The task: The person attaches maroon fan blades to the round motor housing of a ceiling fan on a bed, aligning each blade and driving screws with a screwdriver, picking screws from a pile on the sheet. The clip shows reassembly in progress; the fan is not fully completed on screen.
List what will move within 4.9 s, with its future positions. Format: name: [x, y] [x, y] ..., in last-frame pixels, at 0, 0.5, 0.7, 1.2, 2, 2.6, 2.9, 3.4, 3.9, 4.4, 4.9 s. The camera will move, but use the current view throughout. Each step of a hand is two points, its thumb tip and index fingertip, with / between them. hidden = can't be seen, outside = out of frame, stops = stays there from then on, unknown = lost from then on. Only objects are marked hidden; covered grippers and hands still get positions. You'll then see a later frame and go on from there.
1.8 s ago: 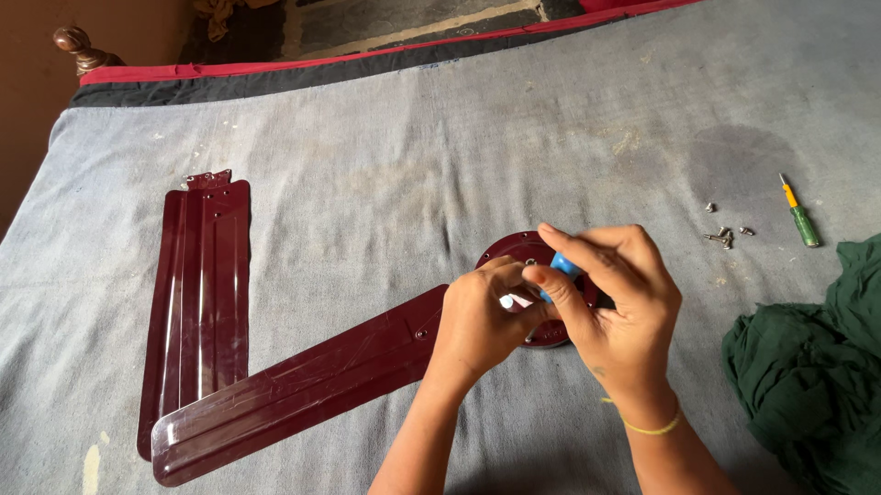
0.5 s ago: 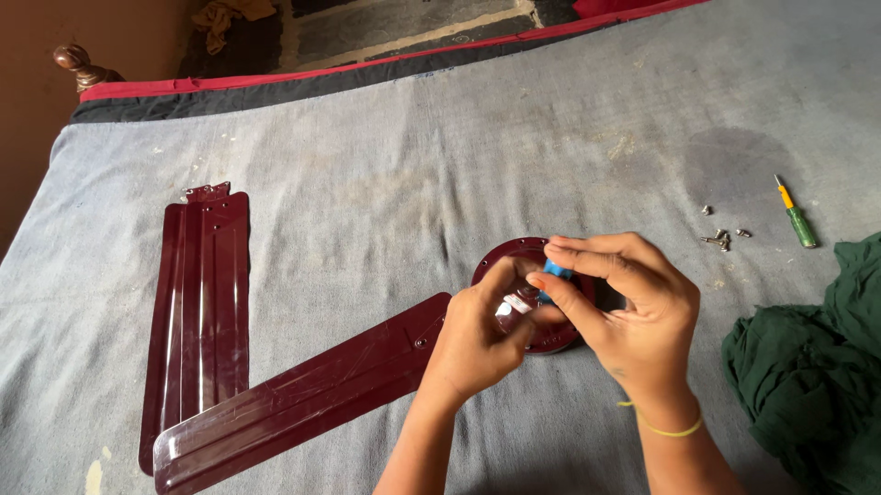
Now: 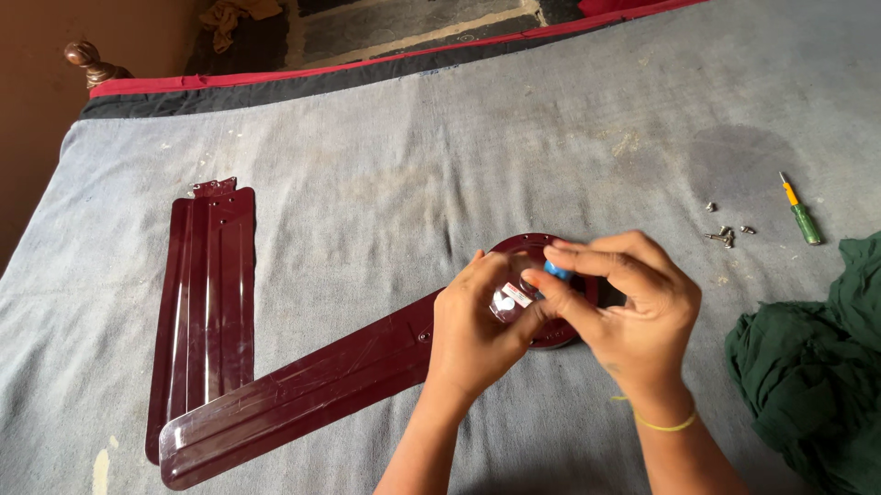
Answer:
blue-handled screwdriver: [555, 274] [559, 287] [539, 281] [547, 281] [537, 310] [546, 317] [550, 321] [548, 320] [546, 319] [544, 318] [572, 306]
left hand: [550, 298]/[529, 267] [540, 303]/[532, 264] [534, 292]/[533, 251] [534, 300]/[531, 282] [535, 319]/[539, 315] [544, 329]/[551, 321] [542, 330]/[550, 326] [527, 324]/[543, 319] [524, 333]/[533, 330] [535, 326]/[545, 318] [543, 318]/[568, 304]
right hand: [534, 266]/[555, 245] [524, 268]/[548, 252] [537, 273]/[540, 242] [522, 257]/[555, 267] [528, 278]/[495, 289] [576, 310]/[553, 342] [588, 301]/[535, 310] [571, 276]/[556, 233] [560, 368]/[509, 380] [546, 263]/[521, 252] [611, 303]/[586, 257]

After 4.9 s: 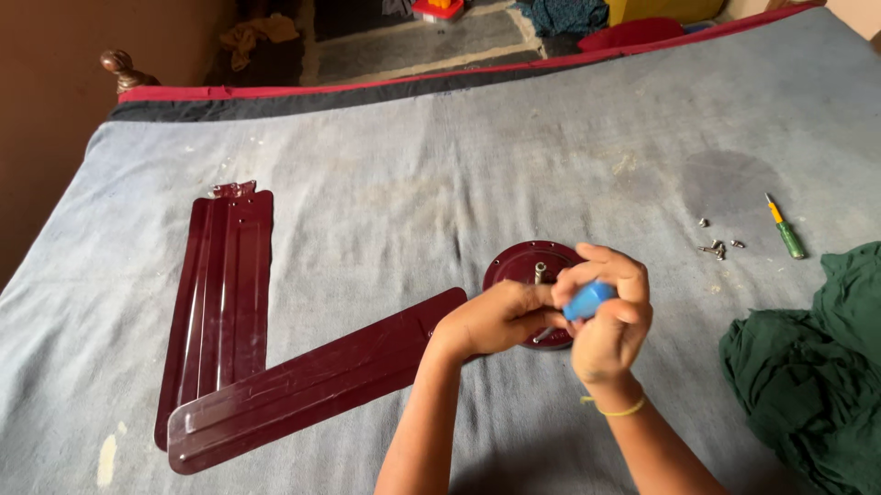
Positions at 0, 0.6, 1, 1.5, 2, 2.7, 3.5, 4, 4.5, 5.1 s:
blue-handled screwdriver: [575, 309] [388, 236] [459, 243] [417, 243] [390, 242] [354, 231] [361, 227] [365, 218] [390, 213] [365, 213]
small silver screw: hidden hidden hidden hidden [625, 267] hidden hidden hidden [474, 264] hidden
left hand: [546, 323]/[571, 310] [387, 232]/[406, 232] [462, 240]/[469, 235] [421, 235]/[429, 236] [393, 233]/[396, 228] [359, 225]/[345, 211] [372, 228]/[356, 211] [381, 225]/[366, 206] [408, 223]/[393, 199] [386, 224]/[371, 201]
right hand: [613, 302]/[590, 262] [529, 367]/[576, 266] [573, 313]/[584, 267] [691, 248]/[700, 244] [625, 264]/[628, 257] [504, 252]/[499, 247] [498, 265]/[486, 262] [491, 225]/[485, 223] [482, 258]/[482, 256] [487, 250]/[482, 248]

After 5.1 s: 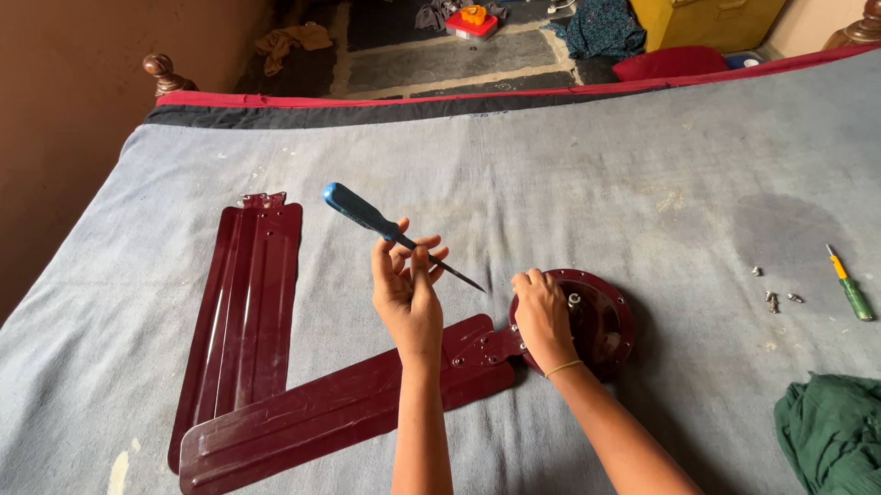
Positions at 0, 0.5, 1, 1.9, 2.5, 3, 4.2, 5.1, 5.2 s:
blue-handled screwdriver: [399, 237] [404, 237] [403, 237] [406, 234] [407, 237] [427, 234] [479, 246] stops
maroon fan motor housing with attached blade: [573, 325] [573, 325] [573, 325] [579, 333] [578, 340] [573, 344] stops
left hand: [419, 249]/[406, 224] [424, 251]/[409, 225] [423, 250]/[407, 226] [428, 250]/[405, 225] [437, 255]/[420, 226] [446, 255]/[440, 225] [486, 262]/[486, 235] [486, 264]/[486, 246] [488, 265]/[487, 247]
right hand: [517, 278]/[512, 275] [519, 279]/[512, 276] [517, 279]/[512, 277] [490, 304]/[504, 305] [501, 318]/[504, 319] [502, 321]/[508, 320] [506, 320]/[510, 302] [577, 296]/[582, 286] [575, 296]/[581, 285]

